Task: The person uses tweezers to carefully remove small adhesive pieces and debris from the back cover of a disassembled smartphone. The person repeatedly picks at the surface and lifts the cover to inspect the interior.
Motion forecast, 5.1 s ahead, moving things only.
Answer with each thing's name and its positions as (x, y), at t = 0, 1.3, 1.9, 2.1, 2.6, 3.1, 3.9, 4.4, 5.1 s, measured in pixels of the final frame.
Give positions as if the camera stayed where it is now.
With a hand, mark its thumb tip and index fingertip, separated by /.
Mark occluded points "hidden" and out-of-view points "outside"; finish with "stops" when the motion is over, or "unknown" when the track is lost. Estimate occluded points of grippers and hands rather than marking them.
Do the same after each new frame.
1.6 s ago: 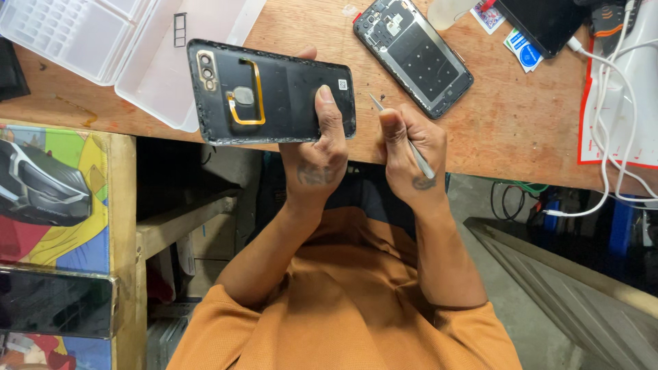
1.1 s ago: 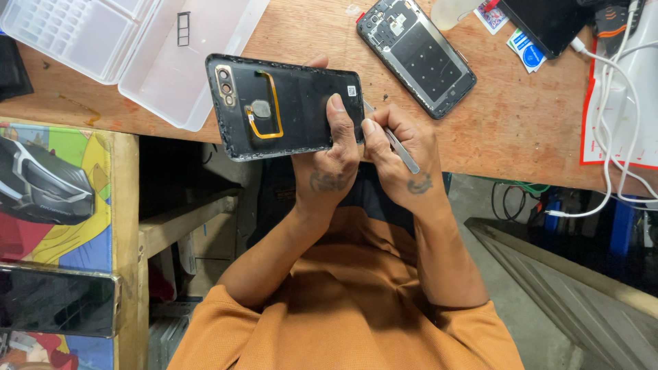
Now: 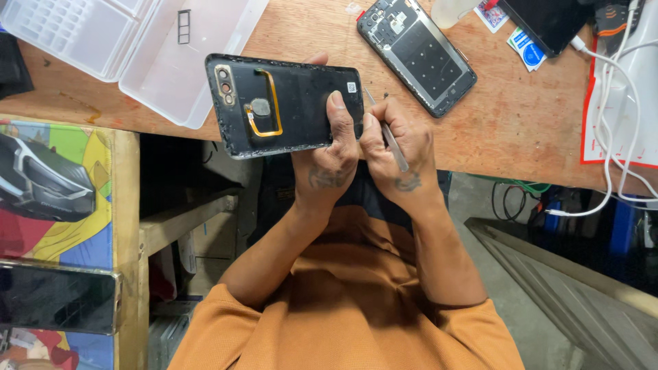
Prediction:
black phone back cover: (285, 106) (286, 101) (284, 82) (304, 74) (314, 80) stops
metal tweezers: (388, 133) (391, 133) (395, 125) (408, 122) (408, 127) (395, 131) (381, 158) (381, 156) (378, 147)
left hand: (341, 103)/(325, 79) (330, 100)/(329, 71) (328, 85)/(333, 63) (343, 91)/(344, 96) (315, 100)/(275, 45) (342, 127)/(347, 105) (354, 135)/(345, 91) stops
right hand: (368, 117)/(367, 127) (360, 113)/(360, 119) (371, 114)/(362, 111) (377, 108)/(372, 110) (386, 181)/(394, 102) (390, 145)/(407, 97) (380, 164)/(374, 145) (376, 165)/(372, 147) (374, 159)/(370, 139)

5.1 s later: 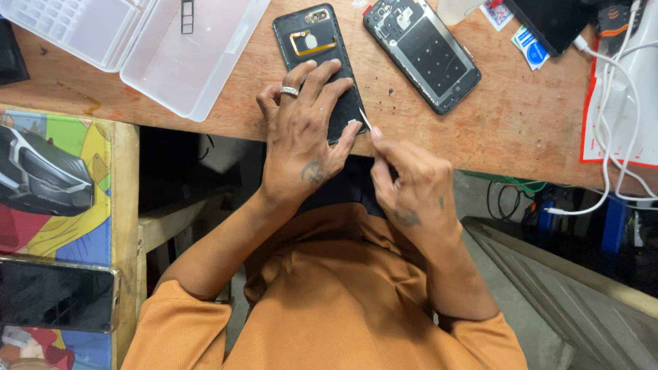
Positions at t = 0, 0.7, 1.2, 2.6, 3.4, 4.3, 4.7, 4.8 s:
metal tweezers: (381, 145) (382, 145) (378, 139) (396, 148) (392, 142) (397, 145) (393, 137) (390, 130)
right hand: (377, 156)/(373, 136) (378, 156)/(374, 137) (373, 149)/(370, 131) (390, 160)/(384, 134) (389, 153)/(381, 130) (394, 149)/(386, 133) (391, 145)/(382, 126) (389, 138)/(380, 119)

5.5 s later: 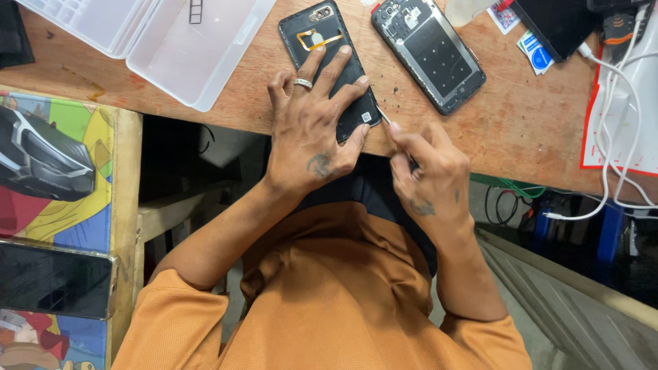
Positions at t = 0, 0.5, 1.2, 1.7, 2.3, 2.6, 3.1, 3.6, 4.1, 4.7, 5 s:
black phone back cover: (329, 70) (330, 69) (335, 58) (333, 56) (313, 59) (326, 74) (325, 84) (337, 84) (334, 83) (342, 87) (343, 86)
metal tweezers: (402, 142) (396, 127) (420, 120) (406, 102) (403, 94) (416, 103) (433, 111) (410, 118) (433, 120) (439, 106) (429, 115)
left hand: (362, 135)/(363, 84) (362, 133)/(363, 85) (369, 115)/(368, 98) (327, 110)/(321, 85) (346, 109)/(341, 108) (362, 125)/(362, 108) (355, 126)/(353, 119) (367, 128)/(349, 88) (361, 133)/(354, 105) (368, 131)/(365, 104) (367, 136)/(362, 106)
right hand: (397, 147)/(393, 129) (394, 135)/(388, 114) (419, 113)/(418, 99) (386, 93)/(393, 100) (383, 104)/(375, 117) (393, 100)/(387, 132) (392, 111)/(377, 121) (390, 106)/(389, 133) (385, 128)/(382, 129) (423, 98)/(389, 132) (388, 118)/(386, 126)

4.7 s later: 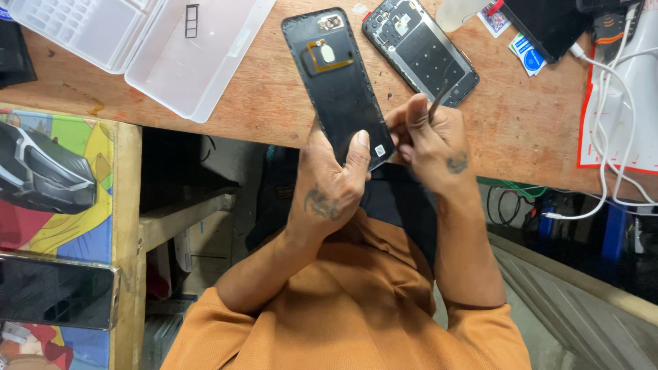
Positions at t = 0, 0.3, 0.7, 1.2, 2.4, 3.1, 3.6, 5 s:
black phone back cover: (337, 90) (338, 90) (346, 95) (346, 102) (346, 99) (352, 104) (345, 98) (353, 103)
metal tweezers: (434, 107) (425, 116) (419, 112) (419, 123) (416, 123) (421, 118) (435, 113) (439, 106)
left hand: (364, 133)/(360, 107) (364, 138)/(358, 108) (371, 141)/(363, 105) (370, 147)/(364, 110) (370, 141)/(367, 102) (375, 151)/(370, 114) (370, 144)/(363, 114) (379, 148)/(382, 119)
right hand: (418, 99)/(385, 133) (384, 120)/(382, 128) (392, 102)/(404, 142) (388, 115)/(387, 129) (391, 119)/(392, 139) (392, 117)/(404, 147) (389, 124)/(387, 127) (421, 105)/(394, 136)

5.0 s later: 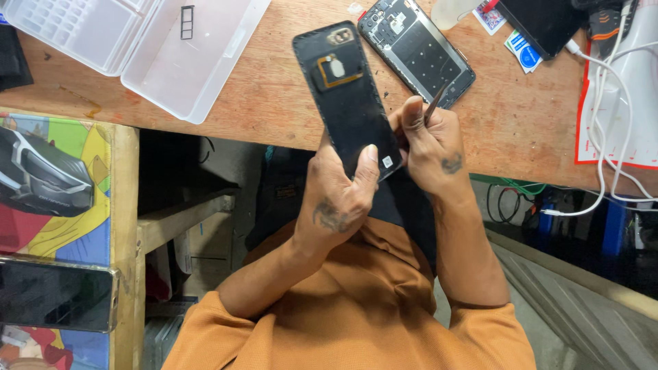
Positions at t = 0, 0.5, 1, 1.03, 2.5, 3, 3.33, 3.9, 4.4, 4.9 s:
black phone back cover: (347, 104) (341, 106) (350, 110) (350, 110) (329, 103) (351, 124) (337, 114) (336, 131) (324, 107) (323, 96)
metal tweezers: (433, 106) (413, 121) (384, 139) (384, 139) (417, 123) (411, 117) (435, 115) (393, 138) (402, 133) (382, 137)
left hand: (373, 149)/(376, 119) (365, 151)/(360, 113) (366, 155)/(352, 122) (366, 155)/(353, 122) (350, 149)/(342, 117) (374, 170)/(364, 134) (364, 158)/(363, 133) (357, 136)/(359, 139) (341, 118)/(335, 112) (324, 101)/(299, 59)
right hand: (414, 105)/(389, 137) (380, 111)/(382, 119) (373, 130)/(390, 132) (373, 130)/(391, 131) (381, 128)/(376, 118) (384, 112)/(393, 149) (397, 119)/(384, 127) (373, 126)/(394, 145) (396, 135)/(392, 113) (385, 145)/(371, 125)

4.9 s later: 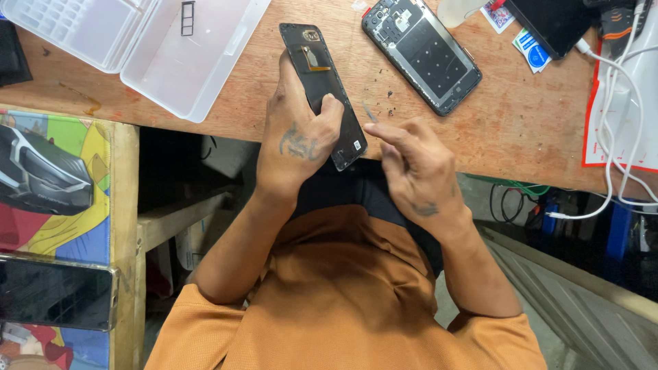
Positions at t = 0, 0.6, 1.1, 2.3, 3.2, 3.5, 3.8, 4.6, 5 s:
metal tweezers: (383, 137) (389, 159) (383, 162) (380, 151) (383, 158) stops
left hand: (325, 100)/(300, 56) (337, 98)/(340, 79) (336, 102)/(337, 81) stops
right hand: (387, 145)/(372, 124) (376, 145)/(386, 131) (371, 151)/(381, 151) (372, 141)/(382, 142) (371, 141)/(385, 149) (373, 143)/(383, 147) (372, 146)/(383, 150) (370, 146)/(381, 153) (367, 145)/(378, 152)

